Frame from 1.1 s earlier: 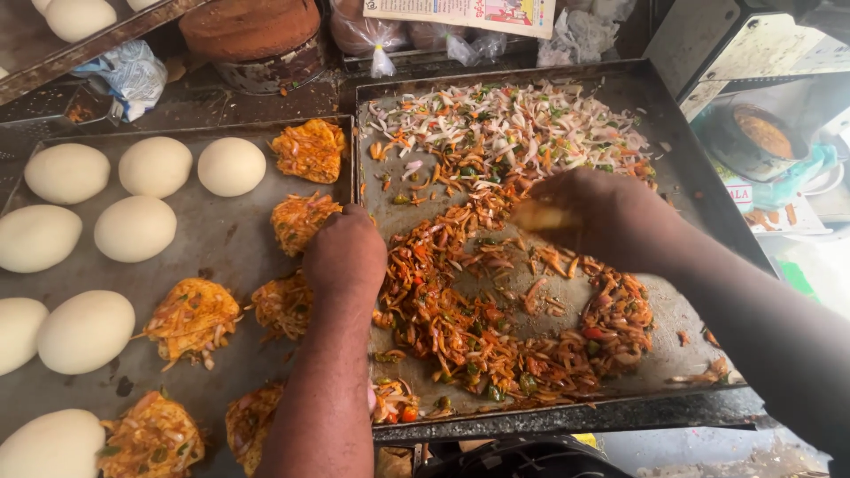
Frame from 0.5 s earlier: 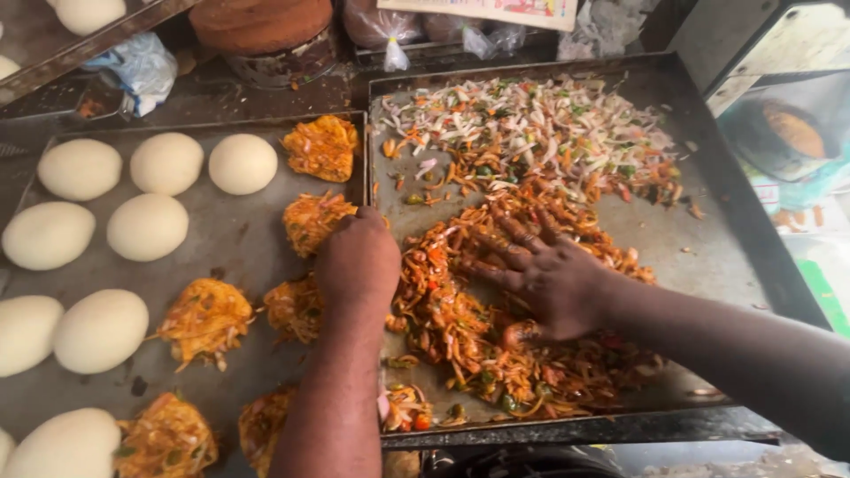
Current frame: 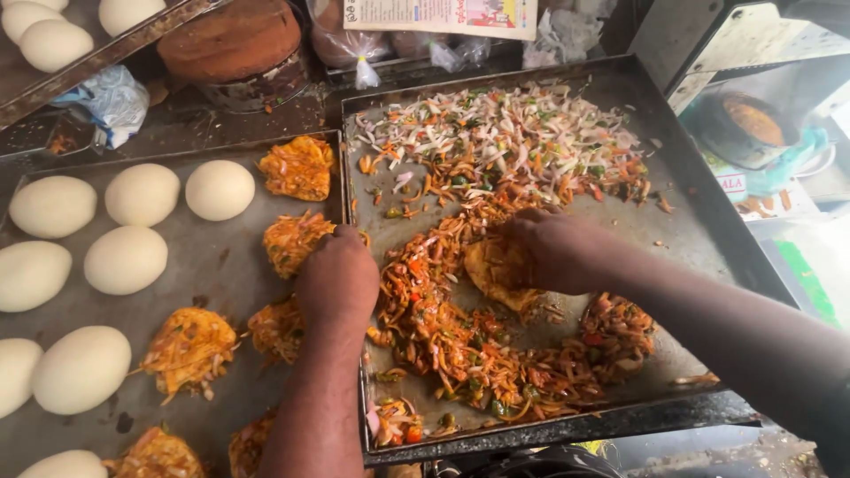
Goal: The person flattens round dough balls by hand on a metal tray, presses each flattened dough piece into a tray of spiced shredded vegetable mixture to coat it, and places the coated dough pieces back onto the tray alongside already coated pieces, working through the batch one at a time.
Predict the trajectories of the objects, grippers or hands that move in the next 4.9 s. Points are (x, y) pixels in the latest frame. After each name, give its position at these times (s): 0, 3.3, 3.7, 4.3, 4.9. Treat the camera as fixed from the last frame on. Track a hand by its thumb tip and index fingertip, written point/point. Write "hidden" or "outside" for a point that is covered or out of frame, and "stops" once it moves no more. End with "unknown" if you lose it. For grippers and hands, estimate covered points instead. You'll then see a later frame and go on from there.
coated dough piece: (502, 272) (204, 264) stops
round dough ball: (219, 190) (681, 247) (681, 260) stops
spiced shredded vegetable mixture: (478, 332) (478, 332) (470, 320) (460, 301) (463, 290)
right hand: (512, 276)/(498, 225) (663, 255)/(661, 214) (576, 396)/(560, 274) (443, 372)/(374, 294) (486, 234)/(475, 203)

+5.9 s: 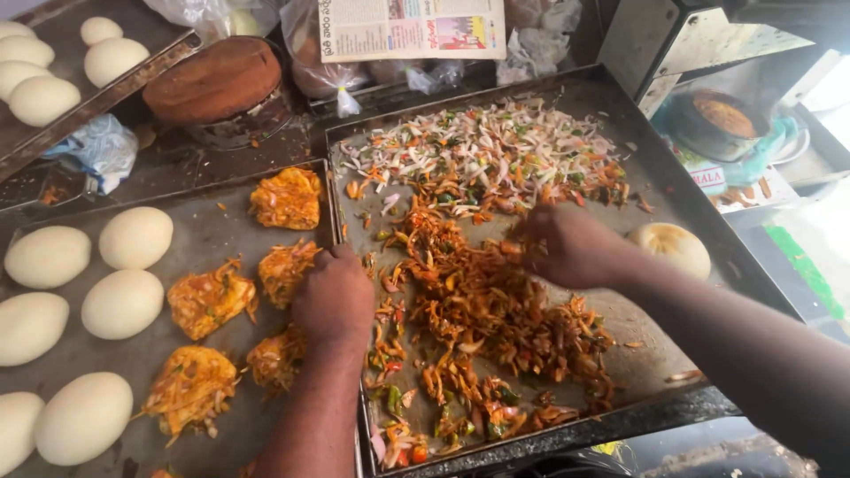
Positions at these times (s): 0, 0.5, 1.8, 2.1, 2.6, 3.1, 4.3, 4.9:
spiced shredded vegetable mixture: (491, 308) (490, 330) (482, 337) (492, 323) (476, 321) (495, 339) (492, 313) (501, 334)
right hand: (519, 258)/(510, 243) (391, 278)/(373, 265) (490, 352)/(452, 287) (484, 271)/(479, 253) (530, 379)/(490, 298) (473, 326)/(450, 268) (497, 253)/(505, 219) (482, 290)/(439, 290)

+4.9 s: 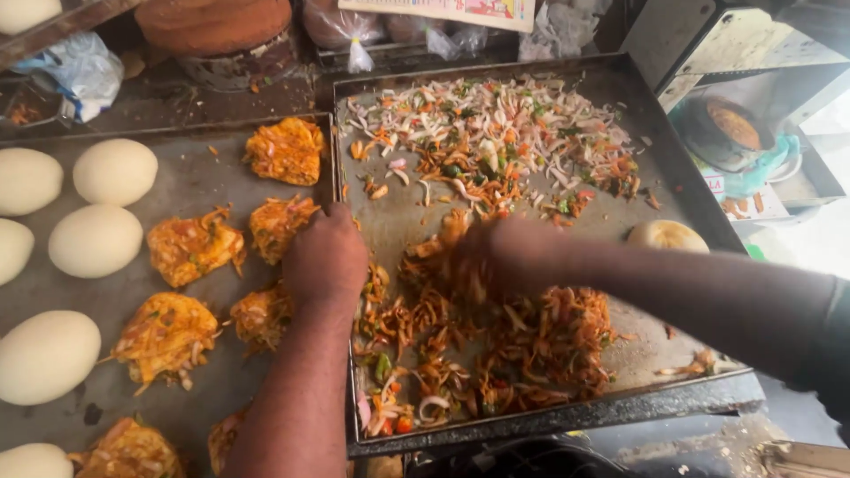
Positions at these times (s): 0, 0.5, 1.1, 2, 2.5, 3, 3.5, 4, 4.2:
spiced shredded vegetable mixture: (498, 325) (499, 307) (492, 314) (490, 299) (499, 308) (503, 303) (491, 301) (480, 288) (488, 279)
right hand: (488, 278)/(442, 273) (557, 241)/(538, 193) (533, 304)/(506, 274) (390, 371)/(369, 361) (506, 312)/(449, 257) (533, 302)/(503, 216) (538, 348)/(513, 268) (496, 252)/(467, 218) (503, 210)/(501, 201)

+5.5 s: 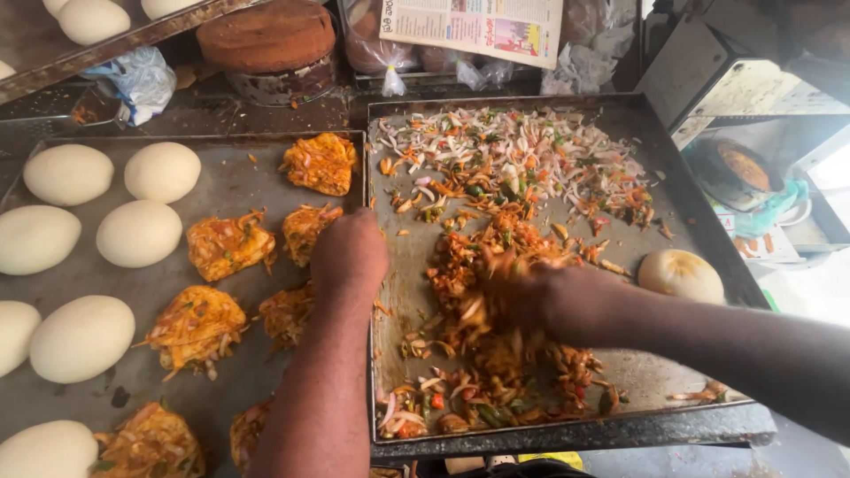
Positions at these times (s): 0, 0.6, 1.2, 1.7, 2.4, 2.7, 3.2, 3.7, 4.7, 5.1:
round dough ball: (680, 278) (680, 278) (680, 278) (680, 278) (697, 280) (700, 280) (650, 268) (552, 300) (582, 307) (595, 244)
spiced shredded vegetable mixture: (507, 312) (517, 316) (516, 287) (515, 307) stops
right hand: (543, 316)/(493, 321) (453, 235)/(440, 208) (551, 316)/(532, 249) (502, 294)/(496, 265) (631, 270)/(619, 260) (699, 271)/(704, 259) (628, 254)/(628, 226) (542, 376)/(518, 300) (554, 287)/(544, 239) (568, 275)/(572, 241)

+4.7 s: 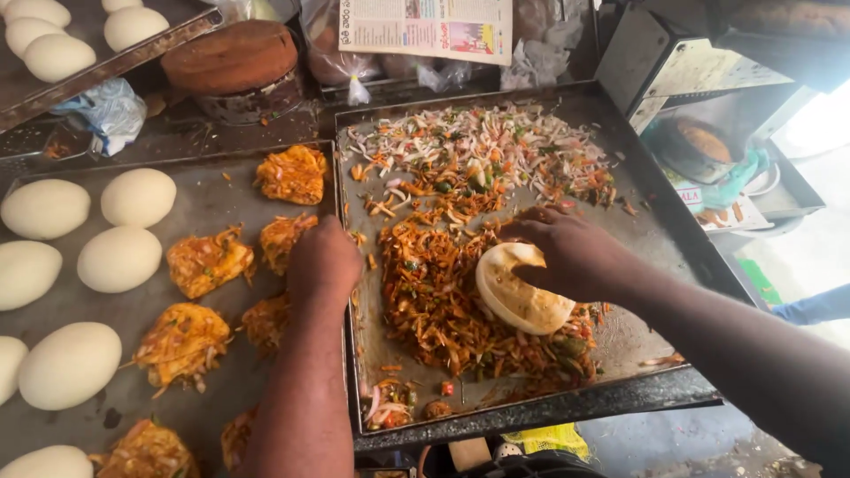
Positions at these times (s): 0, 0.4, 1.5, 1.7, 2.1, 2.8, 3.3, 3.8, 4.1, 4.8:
round dough ball: (523, 287) (530, 226) (506, 290) (509, 285) (508, 290) (502, 288) (506, 283) (500, 287) (496, 297) (503, 285)
right hand: (516, 275)/(503, 230) (524, 262)/(526, 229) (539, 398)/(509, 308) (541, 389)/(514, 320) (506, 384)/(472, 312) (542, 331)/(510, 277) (558, 387)/(524, 327) (515, 344)/(480, 289) (498, 298)/(481, 253) (514, 300)/(513, 284)

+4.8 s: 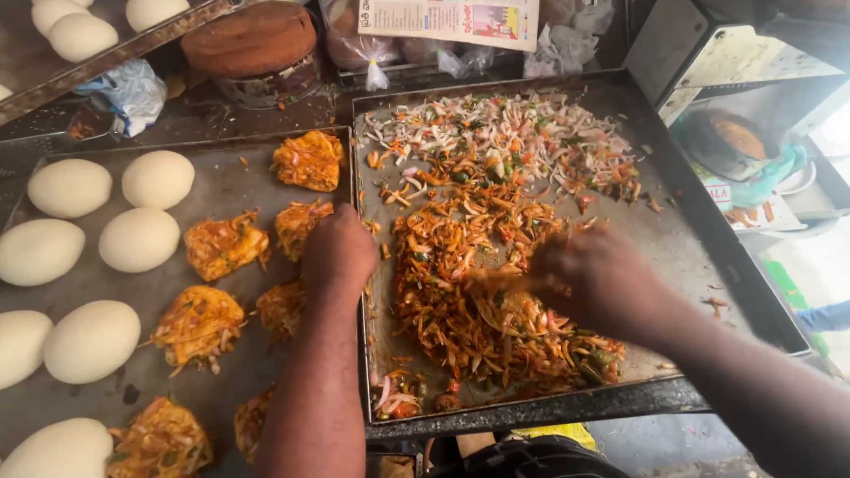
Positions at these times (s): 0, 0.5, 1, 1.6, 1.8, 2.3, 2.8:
round dough ball: (518, 281) (517, 301) (507, 300) (515, 296) (509, 293) (544, 290) (529, 296)
right hand: (529, 298)/(529, 281) (520, 358)/(493, 294) (544, 349)/(516, 278) (548, 325)/(536, 288) (492, 306)/(462, 270) (577, 296)/(546, 270) (528, 341)/(492, 275)

